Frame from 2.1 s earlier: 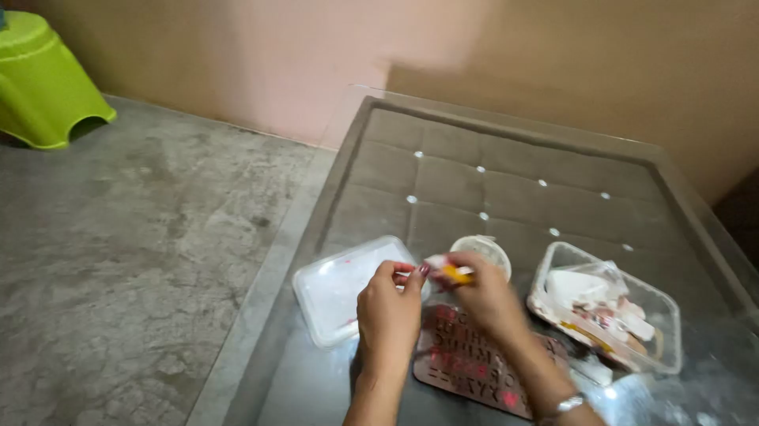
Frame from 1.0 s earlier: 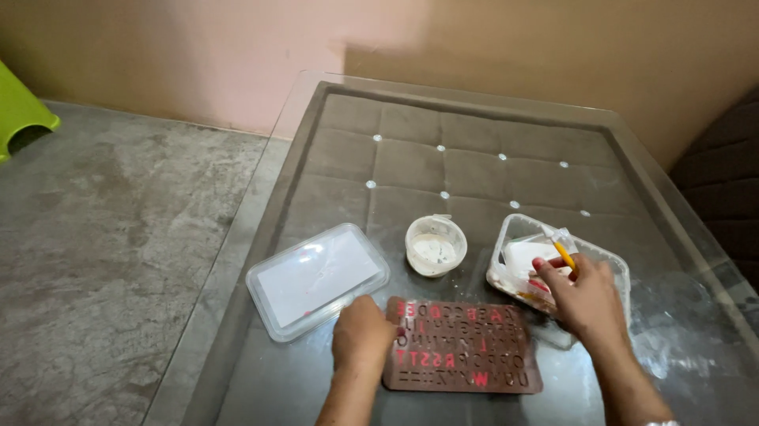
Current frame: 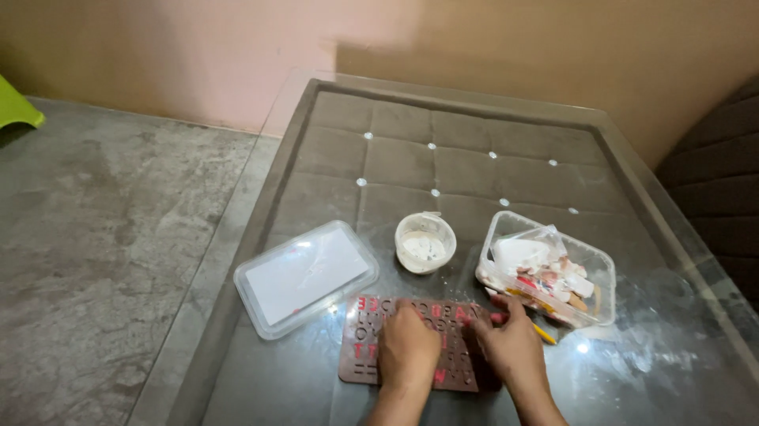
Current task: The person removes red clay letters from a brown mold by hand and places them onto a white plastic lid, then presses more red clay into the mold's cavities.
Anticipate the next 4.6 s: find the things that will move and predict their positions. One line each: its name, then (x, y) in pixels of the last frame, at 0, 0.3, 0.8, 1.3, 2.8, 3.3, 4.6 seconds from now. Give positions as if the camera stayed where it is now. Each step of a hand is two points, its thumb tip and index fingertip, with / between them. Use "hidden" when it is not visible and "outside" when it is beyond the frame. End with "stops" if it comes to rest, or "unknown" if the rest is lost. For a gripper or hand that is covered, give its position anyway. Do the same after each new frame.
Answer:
brown silicone alphabet mold: (421, 344) (425, 347) (430, 346) (432, 343) (438, 343) stops
left hand: (422, 323)/(415, 320) (423, 334)/(425, 331) (435, 321)/(428, 296) (446, 332)/(438, 300) (443, 313)/(436, 298) (424, 297)/(432, 296) (440, 313)/(438, 296)
right hand: (471, 319)/(492, 302) (453, 310)/(458, 311) (460, 319)/(450, 317) (460, 321)/(443, 314) (458, 320)/(439, 309) (461, 320)/(440, 308) (472, 315)/(454, 307)

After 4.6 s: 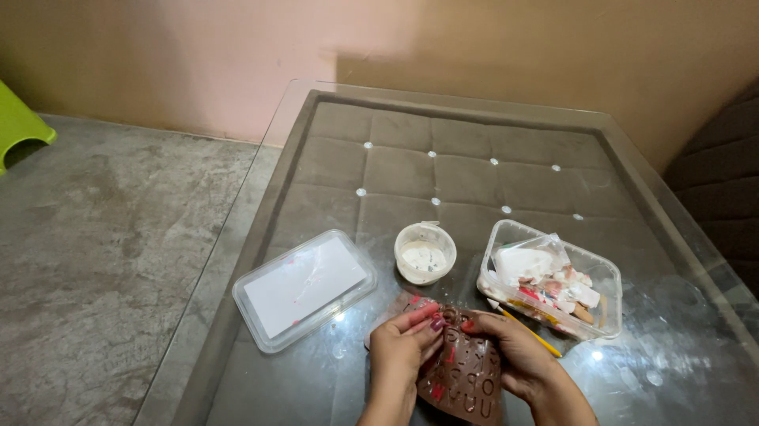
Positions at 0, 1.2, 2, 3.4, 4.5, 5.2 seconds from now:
small red clay letter: (435, 319) (434, 319) (436, 330) (434, 331) (431, 324) (434, 336)
left hand: (437, 324)/(436, 307) (443, 328)/(435, 303) (405, 307)/(430, 314) (408, 304)/(426, 310) (404, 297)/(418, 309) (409, 307)/(420, 306)
right hand: (469, 326)/(451, 317) (466, 329)/(447, 313) (464, 317)/(454, 296) (445, 341)/(432, 302) (445, 338)/(435, 324) (445, 343)/(438, 313)

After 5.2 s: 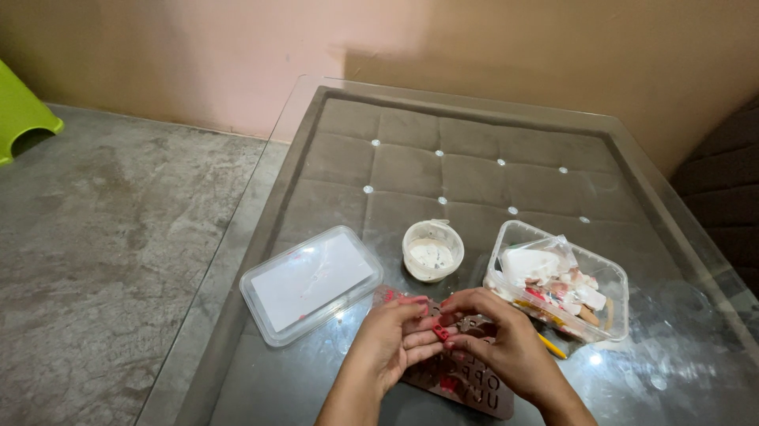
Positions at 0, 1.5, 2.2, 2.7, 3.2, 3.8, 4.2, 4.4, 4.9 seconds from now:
small red clay letter: (441, 334) (524, 282) (501, 296) (482, 294) (394, 213) (359, 212) (483, 215) hidden hidden
left hand: (416, 304)/(427, 303) (377, 293)/(373, 291) (378, 312)/(361, 321) (322, 238)/(338, 242) (271, 225)/(303, 197) (237, 224)/(270, 202) (283, 227)/(306, 208) (321, 231)/(337, 214) (365, 238)/(373, 218)
right hand: (453, 341)/(446, 311) (532, 285)/(520, 270) (511, 292)/(500, 291) (492, 295)/(485, 286) (404, 209)/(396, 207) (362, 209)/(361, 210) (486, 218)/(488, 217) (552, 286)/(572, 290) (549, 297)/(560, 296)

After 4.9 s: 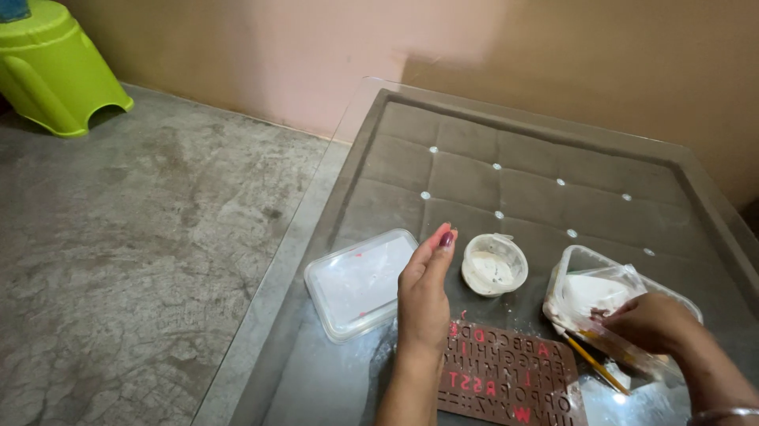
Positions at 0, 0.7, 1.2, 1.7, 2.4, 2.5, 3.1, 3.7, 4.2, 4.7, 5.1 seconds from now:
lump of red clay: hidden (611, 277) (472, 293) (524, 332) (532, 350) (534, 353) (523, 347) (536, 351) (568, 335) (597, 336) (637, 332)
small pinch of red clay: hidden hidden hidden hidden hidden hidden hidden hidden (497, 318) (488, 298) (500, 315)
left hand: (444, 244)/(448, 225) (476, 266)/(479, 261) (455, 285)/(465, 280) (512, 317)/(515, 311) (528, 346)/(530, 347) (528, 344)/(528, 349) (507, 327)/(511, 339) (515, 328)/(507, 342) (493, 290)/(503, 321) (493, 305)/(500, 293) (517, 315)/(506, 320)
right hand: (605, 326)/(616, 327) (621, 279)/(606, 270) (480, 291)/(468, 256) (529, 328)/(515, 305) (538, 357)/(529, 335) (542, 357)/(529, 336) (520, 360)/(524, 329) (524, 353)/(529, 336) (589, 324)/(558, 325) (608, 327)/(583, 319) (636, 334)/(635, 313)

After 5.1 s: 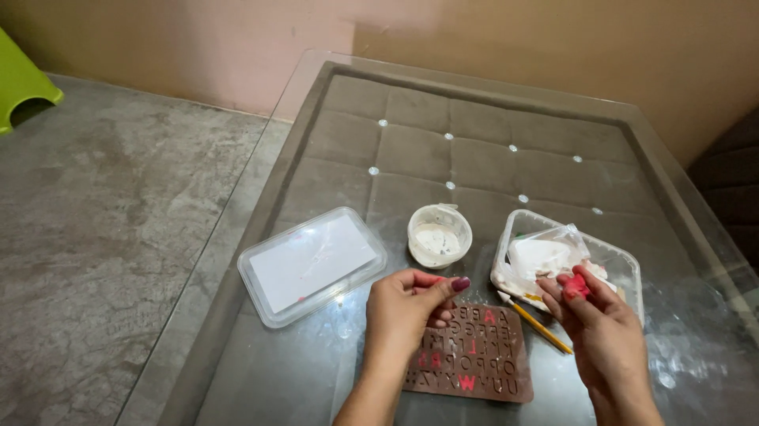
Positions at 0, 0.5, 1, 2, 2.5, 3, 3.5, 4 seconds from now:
small pinch of red clay: (441, 283) (440, 283) (439, 276) (346, 207) (360, 210) (382, 221) (452, 308) hidden
left hand: (456, 282)/(448, 287) (446, 281)/(446, 274) (446, 279)/(451, 265) (341, 216)/(349, 197) (356, 217)/(363, 203) (383, 226)/(385, 212) (457, 317)/(452, 312) (450, 339)/(453, 323)
right hand: (573, 288)/(575, 268) (579, 291)/(587, 269) (493, 295)/(503, 254) (437, 226)/(428, 221) (432, 235)/(427, 231) (441, 218)/(442, 211) (498, 297)/(490, 287) (479, 312)/(477, 304)

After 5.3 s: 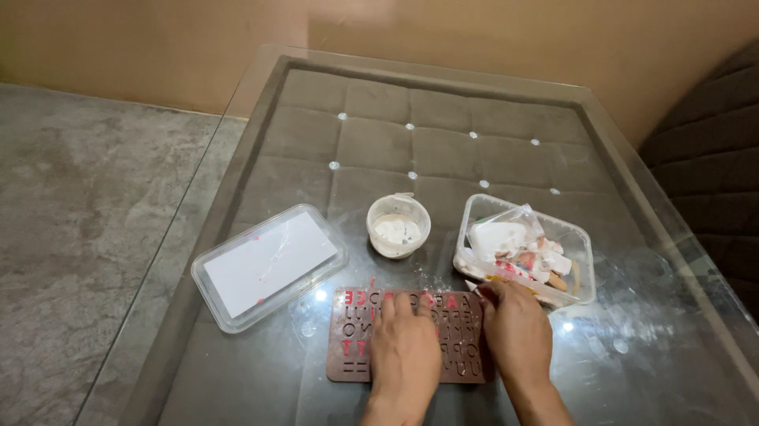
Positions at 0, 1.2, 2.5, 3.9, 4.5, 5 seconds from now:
yellow craft knife: (479, 291) (440, 305) (442, 310) (448, 304) (448, 306) (439, 310)
left hand: (427, 310)/(415, 310) (421, 327)/(417, 303) stops
right hand: (486, 300)/(486, 289) (451, 314)/(441, 303) (460, 314)/(447, 300) (459, 309)/(456, 297) (457, 313)/(456, 301) (451, 315)/(447, 304)

